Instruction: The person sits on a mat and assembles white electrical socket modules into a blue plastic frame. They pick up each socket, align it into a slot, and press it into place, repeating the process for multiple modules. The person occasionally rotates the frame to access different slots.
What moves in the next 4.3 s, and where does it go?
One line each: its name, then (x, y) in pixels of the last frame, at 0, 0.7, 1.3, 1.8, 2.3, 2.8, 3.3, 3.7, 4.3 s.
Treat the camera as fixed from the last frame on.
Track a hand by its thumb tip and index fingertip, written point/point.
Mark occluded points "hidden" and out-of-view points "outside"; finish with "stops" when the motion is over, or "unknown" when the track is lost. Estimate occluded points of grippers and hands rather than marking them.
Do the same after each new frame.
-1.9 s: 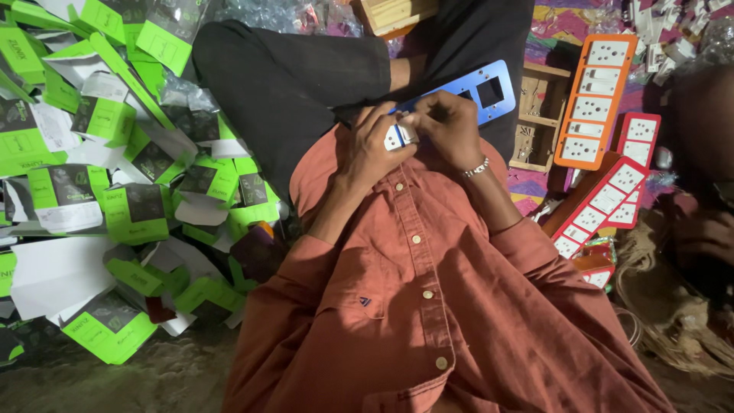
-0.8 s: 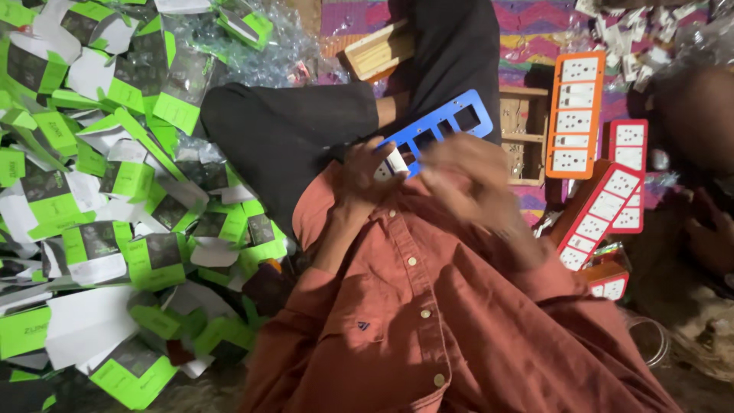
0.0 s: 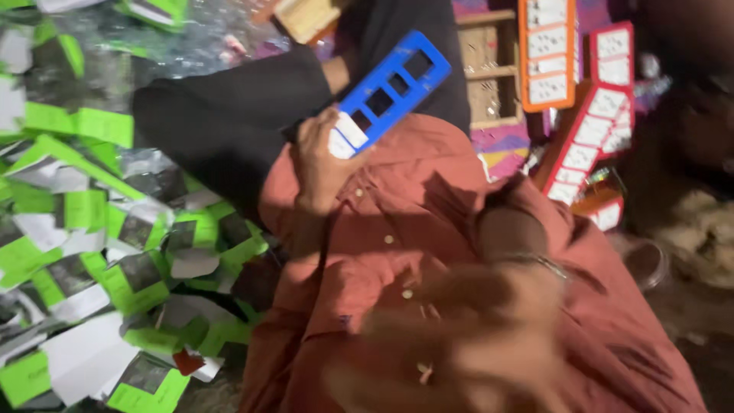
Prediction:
blue plastic switchboard frame with white modules: (388, 94) (223, 82) (243, 82) (334, 80) (347, 83) (359, 86) (365, 88) (383, 85) (388, 81)
left hand: (366, 144)/(335, 110) (249, 139)/(270, 107) (259, 132)/(283, 109) (339, 137)/(299, 120) (346, 144)/(310, 128) (362, 140)/(319, 124) (360, 140)/(329, 124) (369, 153)/(336, 126) (372, 144)/(346, 117)
right hand: (418, 353)/(415, 332) (504, 100)/(512, 97) (489, 95)/(496, 96) (493, 95)/(505, 96) (487, 103)/(495, 105) (501, 93)/(503, 93) (500, 91)/(503, 90) (373, 124)/(363, 106) (375, 118)/(364, 97)

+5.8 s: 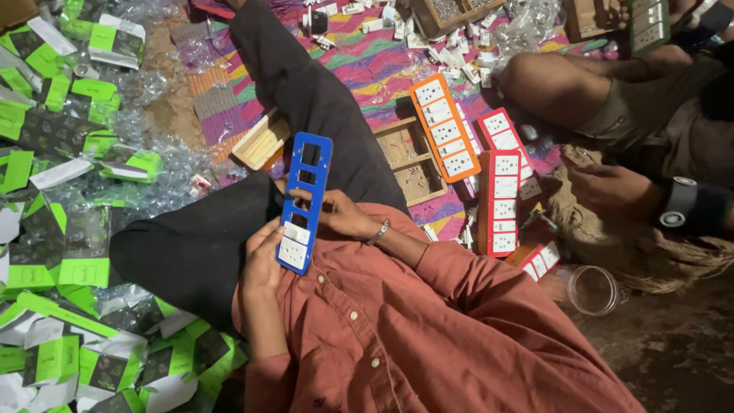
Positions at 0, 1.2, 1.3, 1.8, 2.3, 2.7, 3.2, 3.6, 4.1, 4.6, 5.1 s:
right hand: (306, 216)/(292, 195) (308, 213)/(295, 203) (307, 213)/(296, 205) (306, 212)/(297, 206) (307, 212)/(299, 209) (307, 214)/(295, 201) (306, 213)/(294, 200) (306, 214)/(294, 199) (308, 212)/(296, 205) stops

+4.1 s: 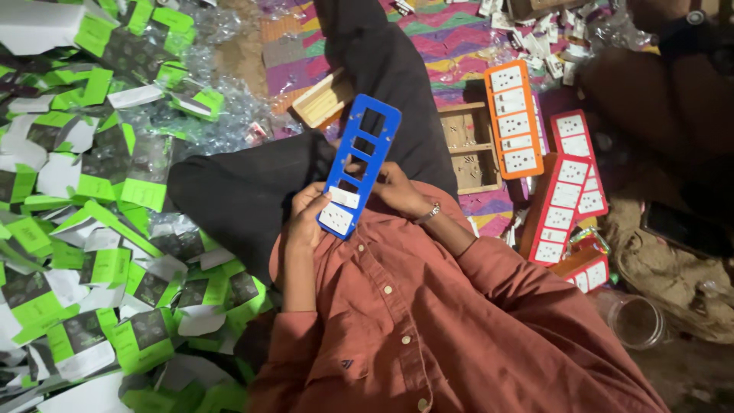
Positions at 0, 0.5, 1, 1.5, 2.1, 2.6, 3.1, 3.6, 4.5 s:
blue plastic switchboard frame with white modules: (358, 165) (360, 166) (361, 165) (367, 162) (332, 146) (321, 145) (327, 154) (342, 149) (338, 150)
left hand: (329, 195)/(333, 188) (330, 194)/(334, 188) (328, 196)/(334, 188) (357, 197)/(335, 169) (340, 199)/(331, 187) (317, 192)/(335, 175) (312, 189)/(328, 176) (323, 186)/(348, 182) (322, 181)/(339, 177)

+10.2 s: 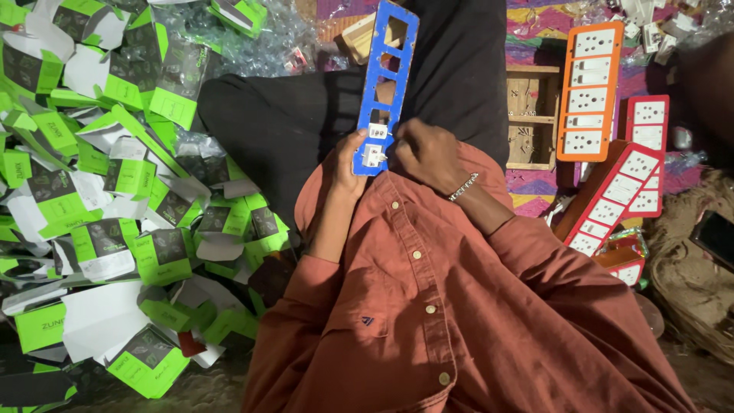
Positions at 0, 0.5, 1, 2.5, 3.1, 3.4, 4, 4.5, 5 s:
blue plastic switchboard frame with white modules: (384, 89) (386, 90) (380, 92) (422, 102) (420, 100) (417, 102) (424, 97) (425, 98) (417, 102)
left hand: (357, 131)/(371, 133) (358, 132)/(372, 131) (353, 135)/(363, 131) (395, 149)/(378, 132) (394, 148)/(387, 133) (396, 149)/(388, 131) (389, 157)/(392, 129) (397, 155)/(395, 131) (391, 152)/(391, 133)
right hand: (400, 143)/(402, 132) (400, 145)/(394, 130) (386, 155)/(388, 136) (500, 140)/(508, 146) (509, 132)/(505, 126) (524, 129)/(518, 128) (407, 150)/(407, 148) (405, 148)/(401, 145) (399, 151)/(398, 144)

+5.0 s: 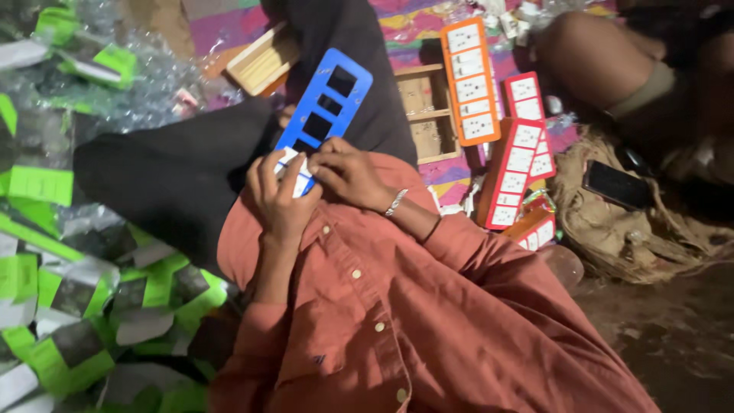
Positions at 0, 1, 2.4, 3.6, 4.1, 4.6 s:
blue plastic switchboard frame with white modules: (320, 122) (315, 123) (286, 115) (275, 107) (288, 117) (297, 122)
left hand: (309, 175)/(303, 157) (308, 175)/(301, 162) (298, 171)/(281, 174) (284, 163)/(272, 159) (274, 156)/(274, 155) (273, 150)/(276, 151)
right hand: (316, 172)/(314, 166) (313, 174)/(322, 158) (447, 112)/(449, 109) (402, 77)/(410, 76) (312, 140)/(312, 134) (293, 160)/(297, 155)

